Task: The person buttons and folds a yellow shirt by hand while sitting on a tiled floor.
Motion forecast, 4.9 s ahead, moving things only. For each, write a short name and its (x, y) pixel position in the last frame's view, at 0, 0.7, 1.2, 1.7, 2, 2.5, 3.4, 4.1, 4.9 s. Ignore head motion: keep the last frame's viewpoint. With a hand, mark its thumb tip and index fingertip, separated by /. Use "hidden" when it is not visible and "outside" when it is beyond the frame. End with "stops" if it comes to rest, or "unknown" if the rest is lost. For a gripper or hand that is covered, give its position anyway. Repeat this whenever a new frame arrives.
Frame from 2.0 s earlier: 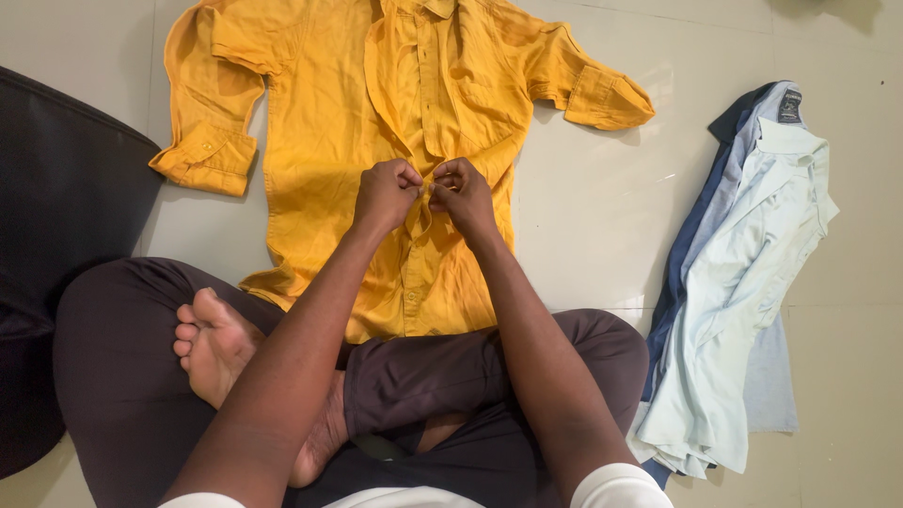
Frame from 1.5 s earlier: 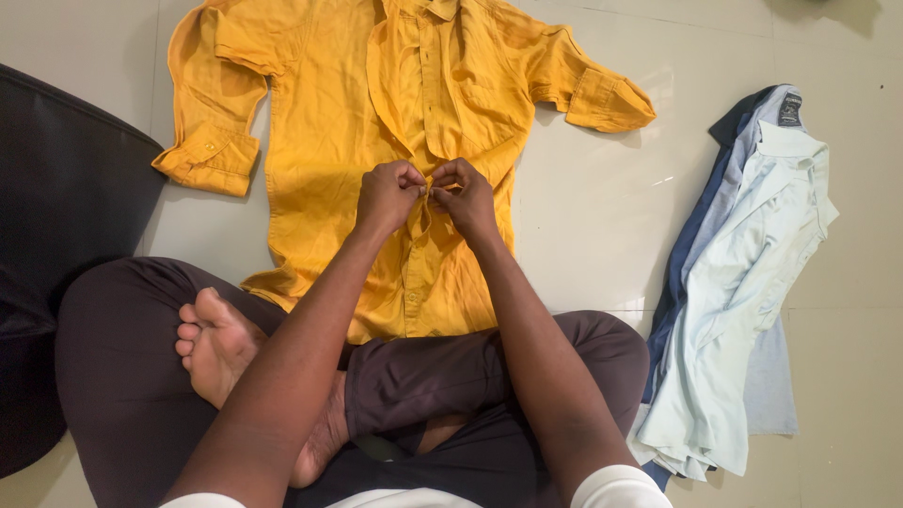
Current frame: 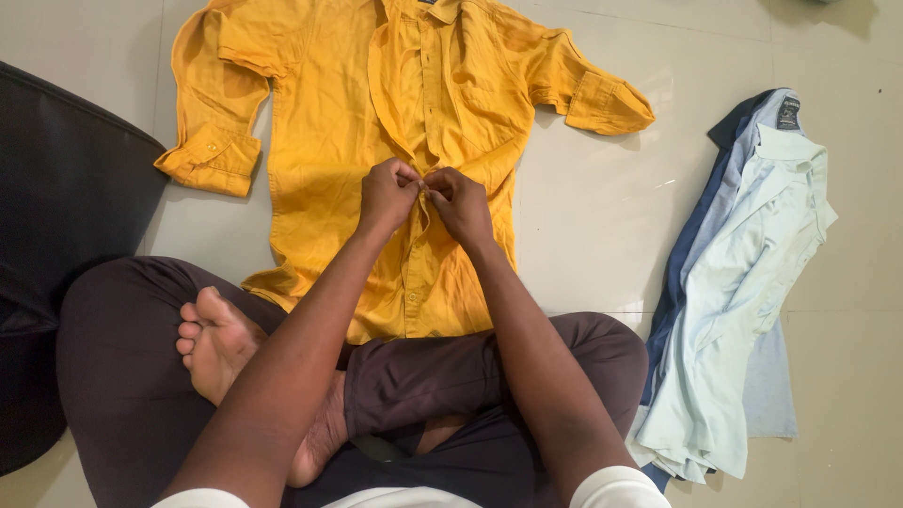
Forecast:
yellow button-up shirt: (409, 144) (411, 141) (407, 145) (402, 177) (394, 172) (388, 158) (392, 164) (395, 161) (399, 158)
left hand: (420, 182)/(415, 180) (418, 182)/(414, 171) (424, 195)/(407, 172) (424, 256)/(384, 213) (399, 185)/(390, 177) (394, 170)/(396, 160) (399, 166)/(401, 162) (412, 168)/(409, 175) (415, 180)/(413, 168)
right hand: (430, 193)/(431, 182) (435, 186)/(433, 182) (462, 182)/(477, 155) (455, 241)/(480, 195) (421, 202)/(437, 192) (437, 170)/(449, 163) (430, 186)/(420, 178) (418, 185)/(419, 186) (430, 179)/(441, 163)

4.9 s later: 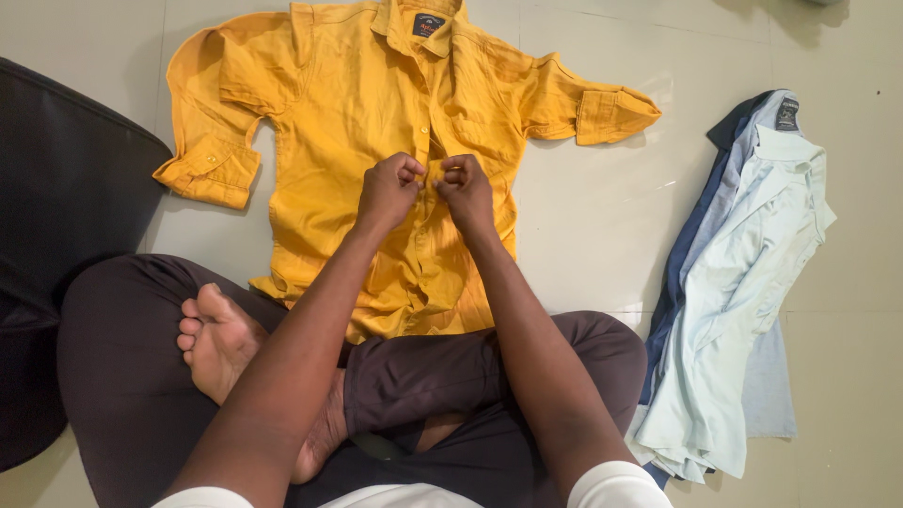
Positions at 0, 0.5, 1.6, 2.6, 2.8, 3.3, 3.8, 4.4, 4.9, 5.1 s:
yellow button-up shirt: (404, 162) (406, 163) (407, 162) (408, 161) (409, 163) (406, 162) (406, 179) (410, 194) stops
left hand: (419, 184)/(418, 172) (424, 178)/(422, 170) (424, 178)/(422, 173) (427, 177)/(419, 181) (420, 176)/(417, 178) (418, 178)/(413, 170) (424, 209)/(375, 156) (434, 244)/(399, 180) (415, 180)/(414, 180) (422, 183)/(416, 179)
right hand: (434, 182)/(445, 167) (435, 180)/(446, 167) (435, 181)/(444, 172) (430, 185)/(440, 170) (426, 185)/(438, 176) (427, 183)/(428, 178) (455, 215)/(492, 159) (475, 190)/(495, 194) (448, 195)/(452, 185) (449, 180)/(452, 174)

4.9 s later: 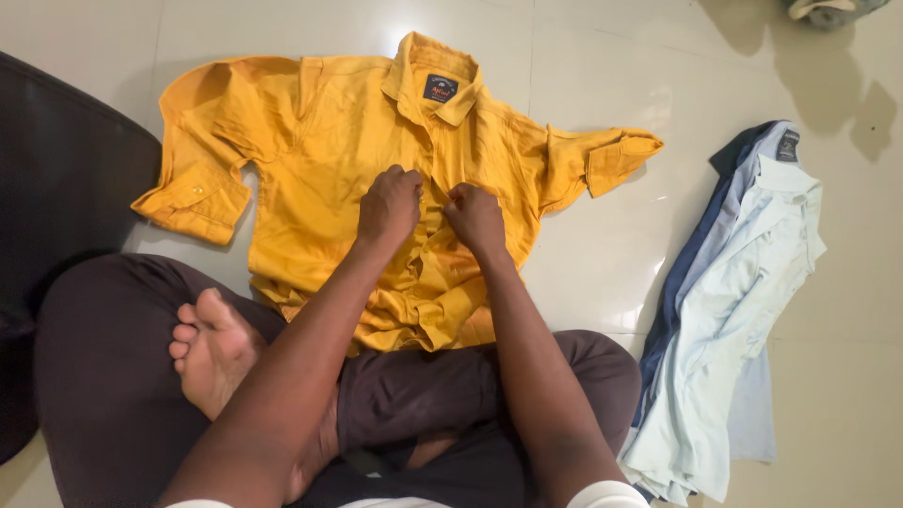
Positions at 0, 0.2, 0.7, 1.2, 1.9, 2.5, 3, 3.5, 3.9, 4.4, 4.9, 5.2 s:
yellow button-up shirt: (406, 209) (406, 206) (406, 205) (406, 201) (408, 203) (409, 203) (408, 206) (407, 208) (407, 209) (407, 215) (403, 229) (407, 230)
left hand: (417, 190)/(416, 190) (424, 193)/(418, 188) (415, 191)/(413, 192) (424, 180)/(419, 178) (425, 179)/(424, 174) (425, 180)/(424, 176) (425, 183)/(424, 178) (426, 179)/(421, 179) (423, 184)/(419, 174) (407, 210)/(375, 163) (427, 241)/(397, 171) (409, 182)/(404, 168)
right hand: (449, 206)/(453, 195) (451, 191)/(454, 185) (451, 192)/(446, 184) (437, 185)/(432, 181) (438, 182)/(450, 172) (438, 182)/(448, 174) (438, 188)/(446, 173) (433, 187)/(435, 182) (432, 190)/(432, 186) (437, 219)/(478, 162) (451, 234)/(475, 204) (438, 200)/(455, 189)

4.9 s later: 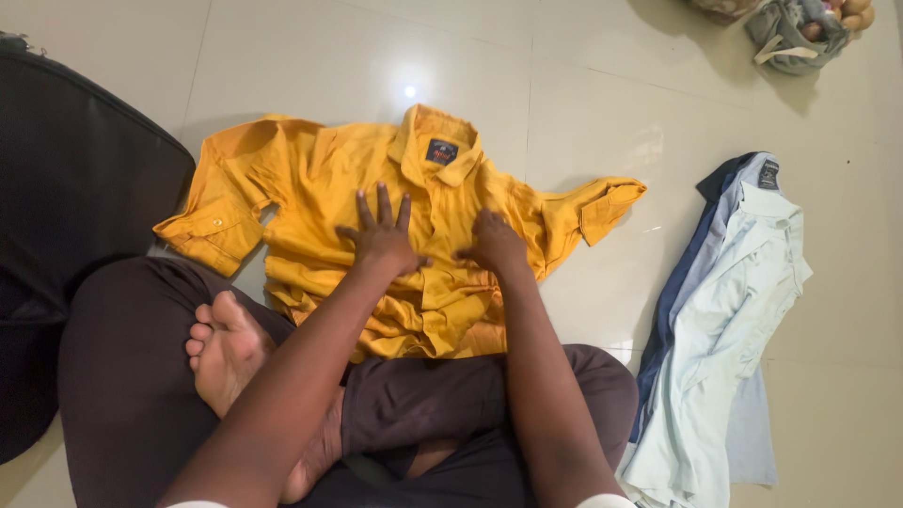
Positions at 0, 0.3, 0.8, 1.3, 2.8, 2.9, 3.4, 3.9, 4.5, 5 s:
left hand: (432, 261)/(405, 195) (416, 205)/(412, 192) (429, 207)/(426, 196) (430, 211)/(429, 206) (436, 198)/(432, 191) (435, 201)/(429, 191) (434, 200)/(432, 194) stops
right hand: (455, 256)/(478, 228) (443, 222)/(459, 212) (444, 209)/(450, 208) (456, 210)/(448, 206) (454, 203)/(453, 193) (452, 201)/(454, 188) (446, 203)/(454, 191) (446, 205)/(453, 194) stops

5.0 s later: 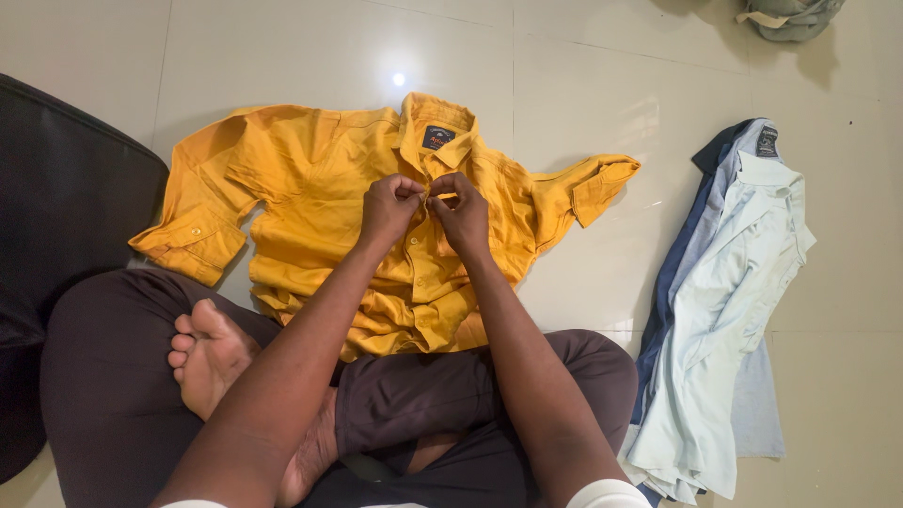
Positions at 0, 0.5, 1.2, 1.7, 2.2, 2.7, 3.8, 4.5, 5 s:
yellow button-up shirt: (398, 243) (400, 245) (399, 244) (402, 243) (395, 232) (358, 193) (409, 164) (339, 301) (402, 111)
left hand: (420, 194)/(419, 189) (420, 190)/(420, 190) (420, 193)/(418, 189) (422, 189)/(419, 185) (421, 208)/(420, 173) (352, 135)/(312, 102) (275, 216)/(256, 177) (129, 116)/(39, 101) (332, 214)/(321, 151)
right hand: (431, 201)/(437, 188) (427, 201)/(433, 195) (428, 199)/(431, 193) (433, 194)/(433, 191) (549, 176)/(571, 151) (392, 318)/(412, 252) (466, 239)/(472, 216) (503, 302)/(473, 233) (532, 212)/(550, 193)

